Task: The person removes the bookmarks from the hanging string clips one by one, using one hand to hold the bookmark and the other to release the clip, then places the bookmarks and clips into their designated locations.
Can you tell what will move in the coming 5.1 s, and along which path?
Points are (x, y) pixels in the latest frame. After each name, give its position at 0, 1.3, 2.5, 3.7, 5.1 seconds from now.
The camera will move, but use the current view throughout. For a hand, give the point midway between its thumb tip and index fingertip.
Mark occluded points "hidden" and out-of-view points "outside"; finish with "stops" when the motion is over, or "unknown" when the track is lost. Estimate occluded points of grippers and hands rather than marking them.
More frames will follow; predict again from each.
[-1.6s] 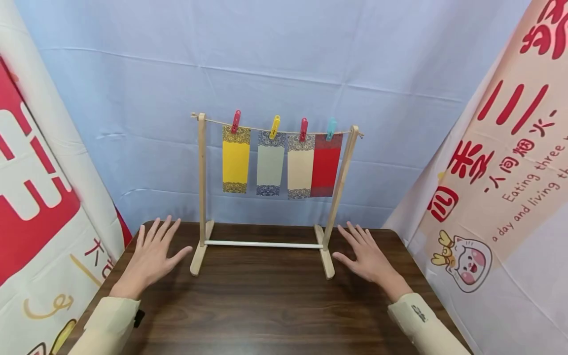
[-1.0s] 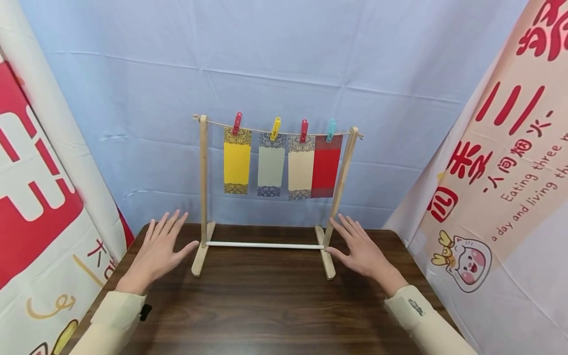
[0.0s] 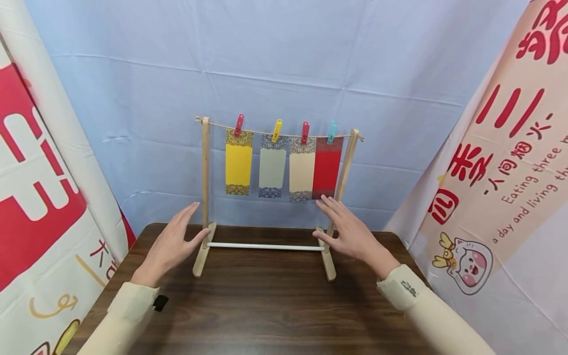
left hand: (211, 217) (226, 202) (234, 192) stops
right hand: (322, 219) (299, 189) (271, 156) (251, 128) (245, 117)

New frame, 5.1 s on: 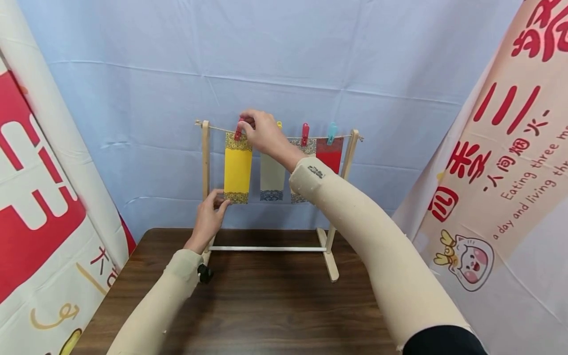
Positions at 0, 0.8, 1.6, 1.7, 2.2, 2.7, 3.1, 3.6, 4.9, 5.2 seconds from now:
yellow bookmark: (237, 170) (237, 170) (236, 171) (235, 172) (234, 173) (233, 175) (229, 177) (227, 180) (216, 191) (217, 192)
red clip: (239, 130) (239, 131) (239, 130) (239, 129) (240, 129) (242, 128) (244, 133) (249, 137) (277, 170) (282, 174)
left hand: (237, 197) (236, 195) (234, 197) (233, 197) (232, 199) (230, 201) (228, 204) (227, 207) (218, 219) (218, 220)
right hand: (245, 120) (246, 124) (248, 123) (248, 122) (249, 121) (252, 121) (253, 126) (256, 134) (284, 165) (289, 170)

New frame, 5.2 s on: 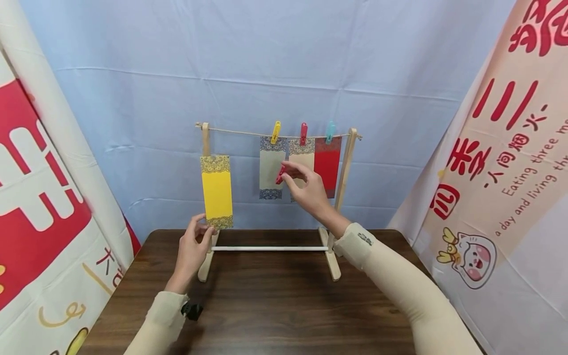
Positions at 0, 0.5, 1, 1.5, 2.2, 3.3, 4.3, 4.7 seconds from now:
yellow bookmark: (217, 193) (217, 198) (213, 203) (212, 207) (203, 215) (187, 231) (182, 239) (181, 244)
red clip: (281, 175) (291, 185) (298, 198) (307, 210) (323, 225) (348, 245) (352, 248) (352, 251)
left hand: (219, 221) (217, 225) (214, 231) (212, 236) (203, 244) (187, 259) (178, 266) (176, 269)
right hand: (288, 170) (298, 181) (306, 195) (312, 207) (329, 223) (353, 244) (360, 248) (359, 250)

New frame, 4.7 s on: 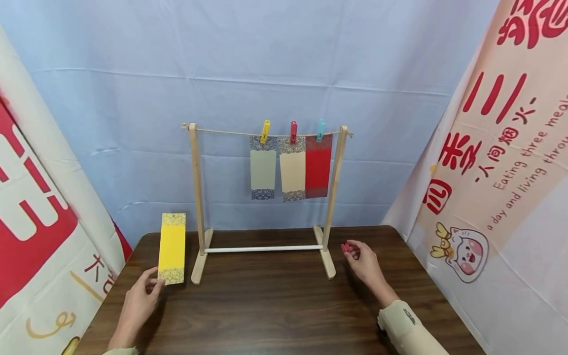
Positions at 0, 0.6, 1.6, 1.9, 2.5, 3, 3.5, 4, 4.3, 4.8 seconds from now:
yellow bookmark: (172, 248) (175, 252) (180, 257) (179, 257) (178, 261) (179, 261) (178, 262) (178, 263) (178, 264) (173, 266)
right hand: (353, 248) (353, 250) (352, 254) (352, 256) (351, 258) (351, 261) (351, 260) (352, 261) (351, 259) (350, 248)

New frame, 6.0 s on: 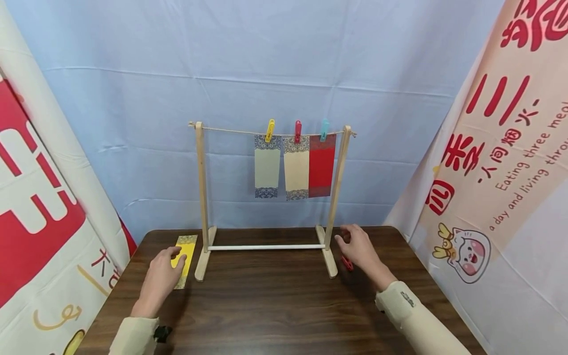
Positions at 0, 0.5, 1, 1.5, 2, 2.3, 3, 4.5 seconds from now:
left hand: (189, 253) (197, 242) (209, 234) (219, 227) (228, 222) (232, 219) (247, 212) (258, 199)
right hand: (344, 232) (344, 225) (339, 217) (334, 209) (326, 197) (324, 192) (312, 176) (287, 144)

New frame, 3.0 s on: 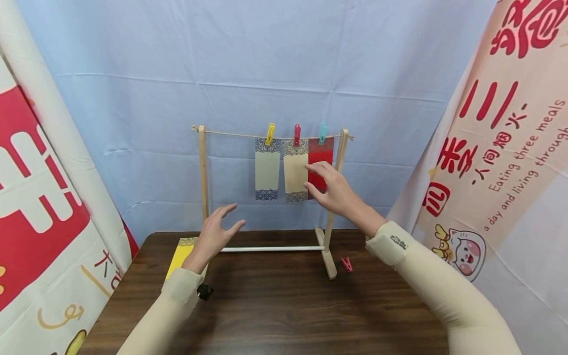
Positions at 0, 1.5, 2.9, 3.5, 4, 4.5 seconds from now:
left hand: (248, 214) (258, 201) (267, 200) (265, 203) stops
right hand: (311, 177) (286, 147) (277, 131) (276, 127) (277, 130) (277, 132)

